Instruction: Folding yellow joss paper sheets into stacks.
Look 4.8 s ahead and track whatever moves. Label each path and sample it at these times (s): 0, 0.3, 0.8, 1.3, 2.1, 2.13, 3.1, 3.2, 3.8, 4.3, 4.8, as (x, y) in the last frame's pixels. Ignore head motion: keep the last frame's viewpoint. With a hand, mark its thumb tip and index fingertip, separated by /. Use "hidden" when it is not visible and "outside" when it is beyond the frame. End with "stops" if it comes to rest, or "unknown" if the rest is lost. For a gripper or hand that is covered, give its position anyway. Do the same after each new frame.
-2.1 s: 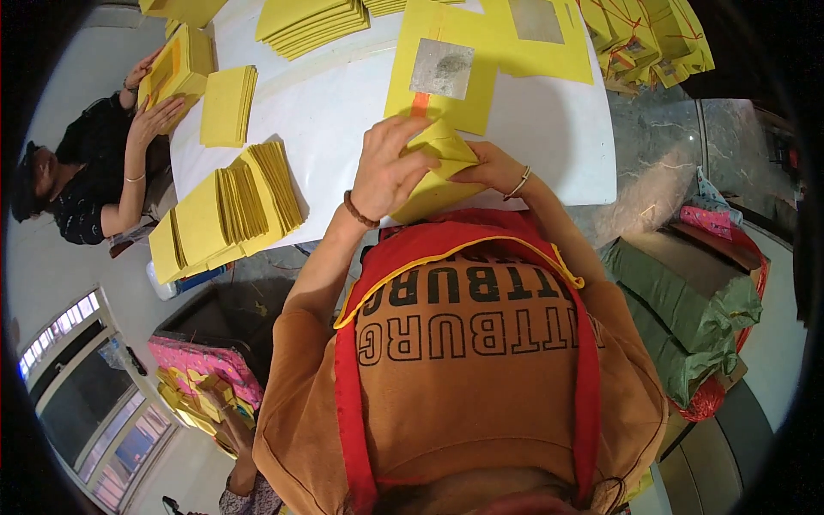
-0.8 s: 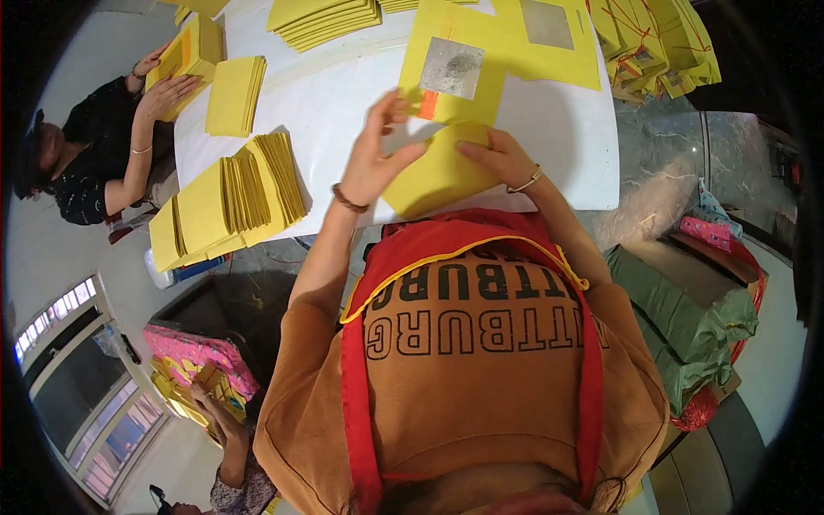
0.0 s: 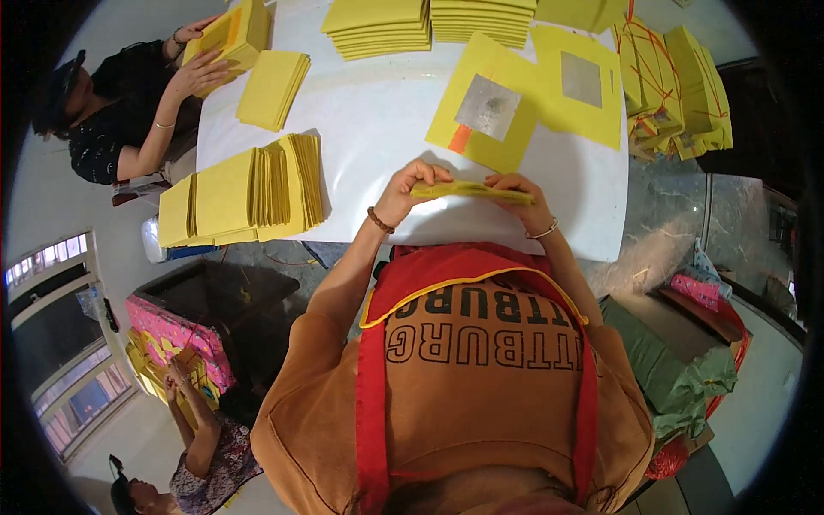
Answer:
folded yellow joss paper bundle: (471, 192) (470, 184) (467, 189) (471, 218) (431, 174) (431, 175) (423, 169) (421, 170) (426, 175) stops
left hand: (438, 193)/(430, 183) (436, 193)/(427, 182) (440, 172)/(440, 143) (440, 187)/(444, 180) (408, 162)/(400, 132) (416, 166)/(407, 135) (425, 195)/(412, 152) (428, 204)/(414, 155) (425, 198)/(415, 154) (426, 184)/(424, 151) (423, 167)/(418, 143)
right hand: (497, 202)/(497, 191) (496, 197)/(492, 179) (500, 172)/(495, 152) (503, 193)/(496, 180) (449, 157)/(452, 144) (449, 157)/(452, 144) (419, 202)/(422, 168) (419, 203)/(423, 168) (426, 204)/(441, 160) (445, 204)/(458, 158) (445, 205)/(456, 159)

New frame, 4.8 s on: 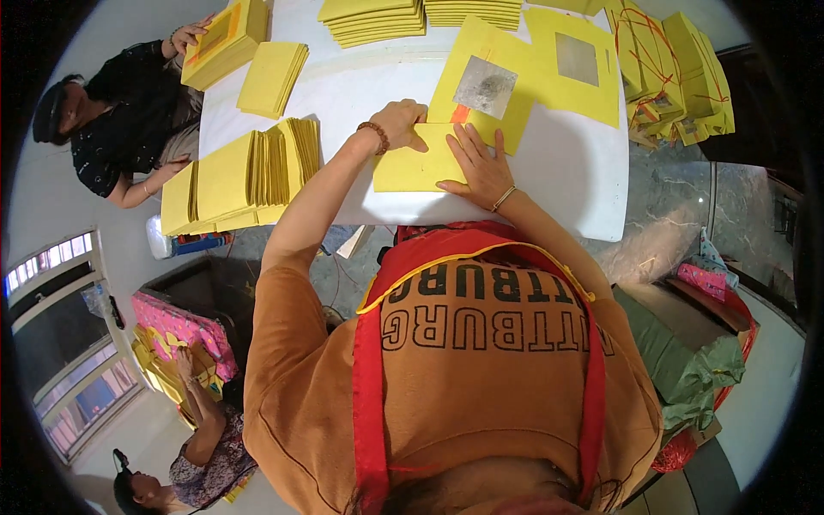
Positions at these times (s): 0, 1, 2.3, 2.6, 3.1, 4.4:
folded yellow joss paper bundle: (427, 158) (435, 151) (428, 159) (432, 161) (438, 170) (438, 196)
left hand: (422, 147)/(417, 124) (413, 164)/(410, 145) (390, 155)/(388, 152) (385, 155)/(386, 149) (390, 154)/(390, 132) (439, 169)/(436, 153)
right hand: (445, 183)/(454, 138) (456, 161)/(463, 135) (458, 167)/(460, 156) (459, 169)/(464, 154) (461, 169)/(461, 152) (450, 168)/(445, 158)

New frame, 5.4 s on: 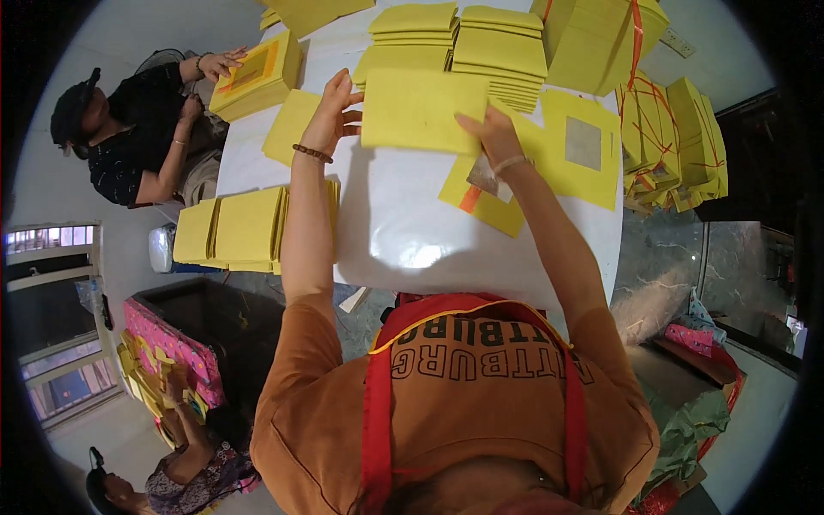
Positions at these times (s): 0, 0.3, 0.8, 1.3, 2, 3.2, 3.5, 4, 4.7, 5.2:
folded yellow joss paper bundle: (422, 111) (402, 52) (399, 63) (397, 71) (418, 66) (405, 63) stops
yellow joss paper with silver foil and orange stripe: (496, 178) (496, 178) (496, 178) (496, 178) (496, 178) (494, 170) (490, 183) (491, 186) (465, 233) (510, 182)
left hand: (355, 85)/(354, 76) (364, 57)/(343, 44) (373, 74)/(360, 61) (373, 79)/(359, 66) (395, 78)/(391, 66) (470, 155)/(470, 143) (458, 165)/(462, 153) (463, 175)/(458, 154) (490, 213)/(525, 191) (473, 176)/(470, 169)
right hand: (458, 119)/(456, 109) (428, 55)/(433, 51) (425, 73)/(426, 50) (418, 78)/(420, 63) (407, 106)/(405, 87) (529, 202)/(544, 188) (516, 192)/(509, 180) (521, 197)/(513, 181) (480, 237)/(467, 218) (561, 213)/(563, 193)

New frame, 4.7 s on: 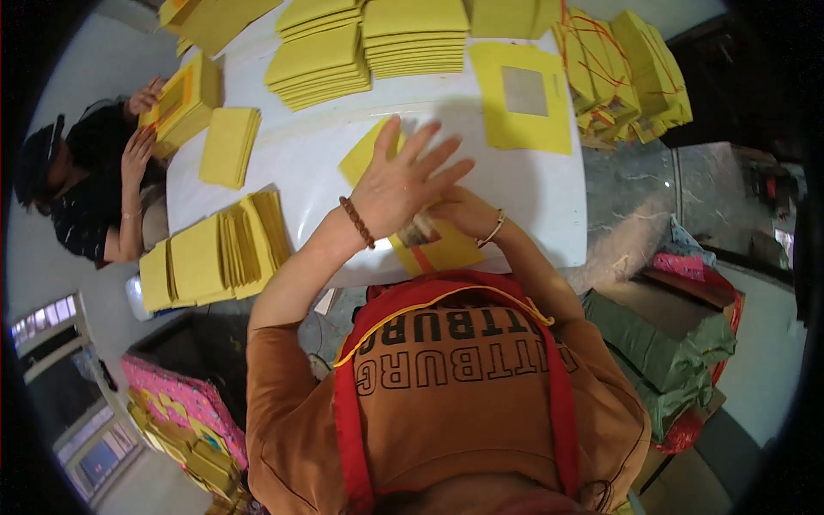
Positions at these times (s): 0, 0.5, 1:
yellow joss paper with silver foil and orange stripe: (409, 212) (435, 150) (425, 162)
left hand: (428, 186)/(460, 155) (402, 151)/(398, 145) (388, 161)/(385, 156)
right hand: (427, 212)/(410, 195) (510, 167)/(510, 145) (480, 166)/(481, 151)

